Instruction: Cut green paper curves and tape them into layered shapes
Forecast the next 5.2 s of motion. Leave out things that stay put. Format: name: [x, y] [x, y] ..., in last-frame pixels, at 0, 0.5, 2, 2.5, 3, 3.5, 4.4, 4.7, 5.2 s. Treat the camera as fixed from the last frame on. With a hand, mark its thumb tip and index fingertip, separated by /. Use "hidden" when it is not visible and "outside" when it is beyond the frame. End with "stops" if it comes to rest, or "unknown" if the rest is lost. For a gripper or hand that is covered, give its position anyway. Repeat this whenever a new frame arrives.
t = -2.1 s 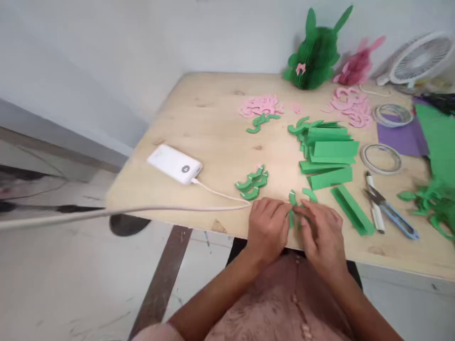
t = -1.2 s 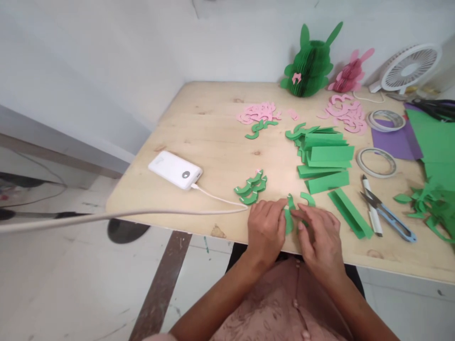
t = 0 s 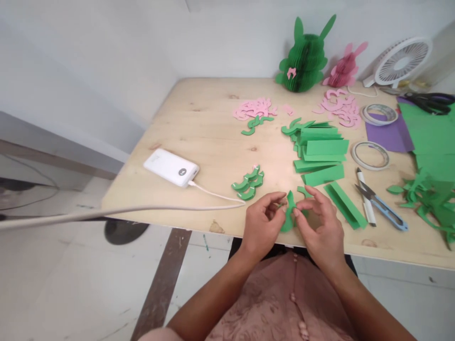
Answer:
left hand: [286, 208]/[287, 196] [292, 209]/[291, 197] [297, 209]/[296, 198] stops
right hand: [298, 210]/[305, 187] [299, 211]/[305, 188] [300, 209]/[298, 211] stops

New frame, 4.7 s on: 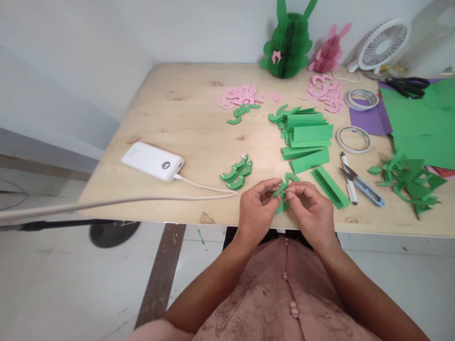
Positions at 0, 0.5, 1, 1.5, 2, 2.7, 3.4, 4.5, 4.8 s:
green paper curve with tape bits: [280, 190] [280, 190] [279, 190] [272, 188] [270, 189] [270, 190] [275, 189] [277, 191] [270, 188]
left hand: [284, 195]/[284, 182] [284, 194]/[283, 181] [283, 195]/[280, 180] [273, 193]/[268, 174] [269, 193]/[263, 174] [271, 194]/[263, 175] [279, 192]/[269, 174] [269, 199]/[265, 182] [259, 204]/[262, 192]
right hand: [289, 193]/[286, 197] [289, 193]/[285, 196] [288, 193]/[283, 195] [283, 201]/[276, 190] [280, 205]/[274, 188] [282, 206]/[277, 189] [283, 191]/[285, 192] [282, 183]/[283, 191] [273, 178]/[275, 188]

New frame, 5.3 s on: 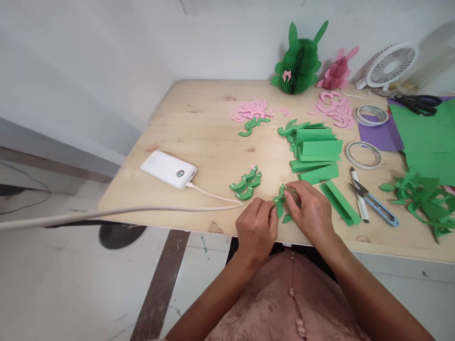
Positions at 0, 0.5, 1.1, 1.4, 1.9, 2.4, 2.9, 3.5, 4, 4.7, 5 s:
green paper curve with tape bits: [279, 202] [283, 200] [280, 195] [281, 197] [289, 194] stops
blue-handled thread snips: [373, 202] [373, 202] [373, 202] [373, 202] [373, 202] [373, 202] [373, 202] [372, 195] [387, 204] outside outside
thin white tape roll: [363, 154] [363, 154] [363, 154] [363, 154] [363, 154] [363, 154] [363, 154] [363, 154] [374, 157] [396, 148] [397, 172]
left hand: [273, 208]/[276, 209] [272, 209]/[275, 206] [272, 210]/[275, 202] [274, 212]/[276, 205] [268, 213]/[268, 207] [273, 213]/[273, 216] [274, 214]/[276, 217] [354, 193]/[349, 195] [370, 160]/[374, 163] [398, 160]/[395, 163] [397, 188]/[389, 192]
right hand: [287, 193]/[284, 189] [288, 226]/[281, 217] [285, 219]/[280, 206] [317, 232]/[311, 219] [401, 226]/[402, 212] [368, 208]/[370, 196] [394, 176]/[388, 171] [364, 200]/[364, 193] [384, 210]/[382, 197] outside/[452, 211] [448, 209]/[431, 201]

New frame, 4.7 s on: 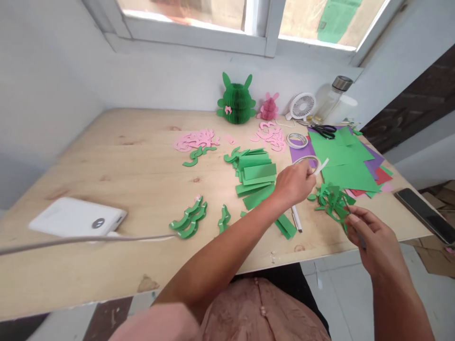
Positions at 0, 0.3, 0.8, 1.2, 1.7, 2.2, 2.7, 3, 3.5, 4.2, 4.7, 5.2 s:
blue-handled thread snips: [354, 224] [341, 220] [324, 214] [324, 214] [321, 216] stops
thin white tape roll: [307, 168] [298, 193] [296, 206] stops
left hand: [309, 177]/[309, 179] [299, 206]/[295, 210] [294, 220]/[289, 223] [292, 222]/[288, 225] stops
right hand: [347, 214]/[347, 210] [337, 212]/[332, 206] [324, 218]/[315, 210] [325, 219]/[313, 211] [320, 219]/[309, 212] [321, 218]/[309, 211] [320, 218]/[310, 212] [320, 218]/[311, 211] [319, 217]/[312, 210] stops

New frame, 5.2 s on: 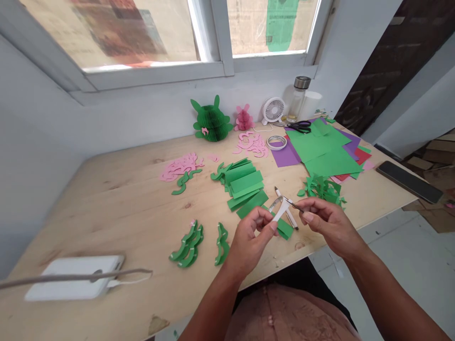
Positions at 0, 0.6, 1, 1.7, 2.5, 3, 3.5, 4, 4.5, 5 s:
blue-handled thread snips: [301, 209] [301, 210] [301, 210] [308, 205] [324, 206] [284, 219] [266, 230] stops
thin white tape roll: [279, 209] [279, 210] [279, 210] [278, 210] [285, 177] [281, 178] stops
left hand: [279, 222]/[274, 226] [280, 223]/[275, 226] [280, 223]/[276, 227] [280, 223]/[276, 227] [289, 183]/[290, 181] [252, 218]/[257, 214] [250, 226]/[254, 221] [251, 228]/[254, 225] stops
right hand: [301, 214]/[295, 207] [301, 215]/[294, 209] [301, 214]/[295, 209] [304, 211]/[301, 203] [316, 208]/[318, 198] [280, 224]/[280, 213] [267, 236]/[264, 223] stops

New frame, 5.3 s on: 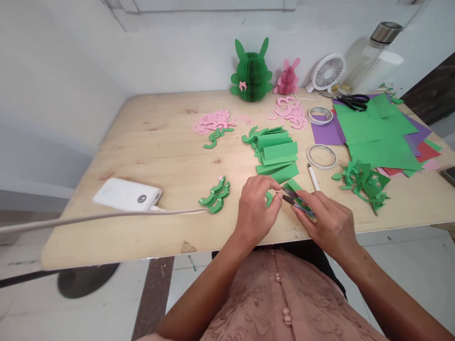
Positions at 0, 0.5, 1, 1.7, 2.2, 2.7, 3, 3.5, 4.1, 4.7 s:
blue-handled thread snips: [297, 204] [296, 199] [293, 200] [292, 199] [296, 199] [347, 202] [341, 195] [333, 192] stops
small white tape piece: [279, 191] [281, 188] [280, 191] [280, 192] [283, 192] [285, 203] [284, 208] [273, 207] [274, 212] [275, 215]
left hand: [277, 193]/[282, 192] [282, 190]/[280, 190] [288, 194]/[283, 194] [287, 195]/[281, 197] [288, 194]/[282, 195] [287, 201]/[283, 204] [285, 205]/[281, 206] [277, 207]/[268, 206] [275, 212]/[269, 214] [279, 217]/[271, 218]
right hand: [297, 206]/[295, 195] [298, 204]/[298, 193] [295, 205]/[295, 193] [297, 203]/[297, 193] [303, 205]/[303, 194] [340, 205]/[342, 194] [337, 197]/[340, 188] [331, 198]/[332, 187] [277, 214]/[272, 214] [277, 217]/[276, 221]

